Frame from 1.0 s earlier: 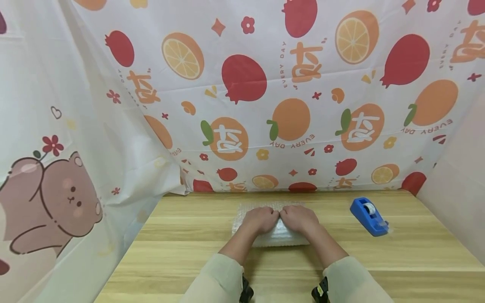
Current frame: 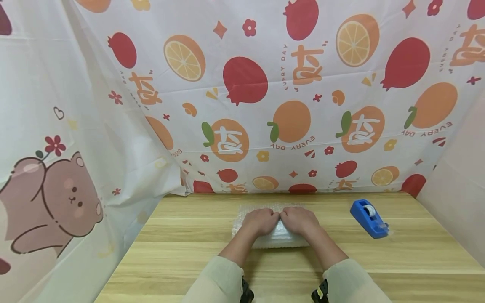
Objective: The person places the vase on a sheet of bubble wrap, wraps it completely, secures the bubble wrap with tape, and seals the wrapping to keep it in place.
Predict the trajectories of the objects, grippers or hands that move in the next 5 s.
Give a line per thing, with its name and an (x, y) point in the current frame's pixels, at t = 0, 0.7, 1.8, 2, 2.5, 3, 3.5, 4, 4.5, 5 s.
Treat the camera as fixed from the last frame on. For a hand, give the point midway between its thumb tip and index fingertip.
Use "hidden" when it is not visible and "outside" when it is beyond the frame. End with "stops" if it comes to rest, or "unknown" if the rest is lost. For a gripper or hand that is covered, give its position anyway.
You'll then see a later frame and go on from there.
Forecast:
left hand: (264, 215) (263, 216) (262, 217) (262, 218) (261, 217) (258, 216) (259, 219) (262, 238) stops

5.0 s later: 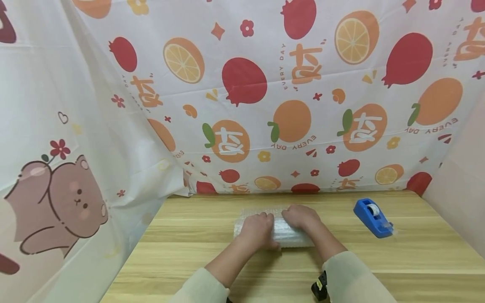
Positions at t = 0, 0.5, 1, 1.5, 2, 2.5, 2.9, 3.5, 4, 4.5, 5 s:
left hand: (261, 240) (258, 241) (259, 236) (264, 234) (262, 214) (256, 213) (256, 213) (256, 216) (257, 214) (257, 215) (263, 223)
right hand: (274, 219) (273, 217) (268, 210) (265, 217) (266, 214) stops

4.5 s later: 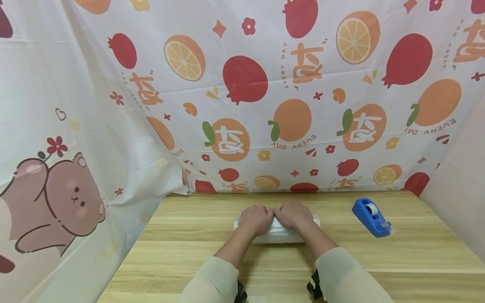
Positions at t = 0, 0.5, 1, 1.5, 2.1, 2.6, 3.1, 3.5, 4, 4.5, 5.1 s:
left hand: (256, 214) (263, 222) (265, 228) (265, 230) (266, 231) (265, 230) (265, 226) (264, 224) (261, 211) (259, 213) (254, 212)
right hand: (268, 215) (268, 215) (266, 214) (267, 214) (268, 215) (266, 211) (268, 212) (268, 211) (262, 222) (266, 230) (266, 230)

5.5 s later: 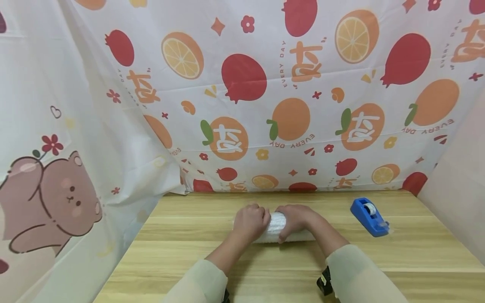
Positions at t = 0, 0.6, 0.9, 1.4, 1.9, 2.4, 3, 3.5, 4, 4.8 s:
left hand: (251, 217) (256, 230) stops

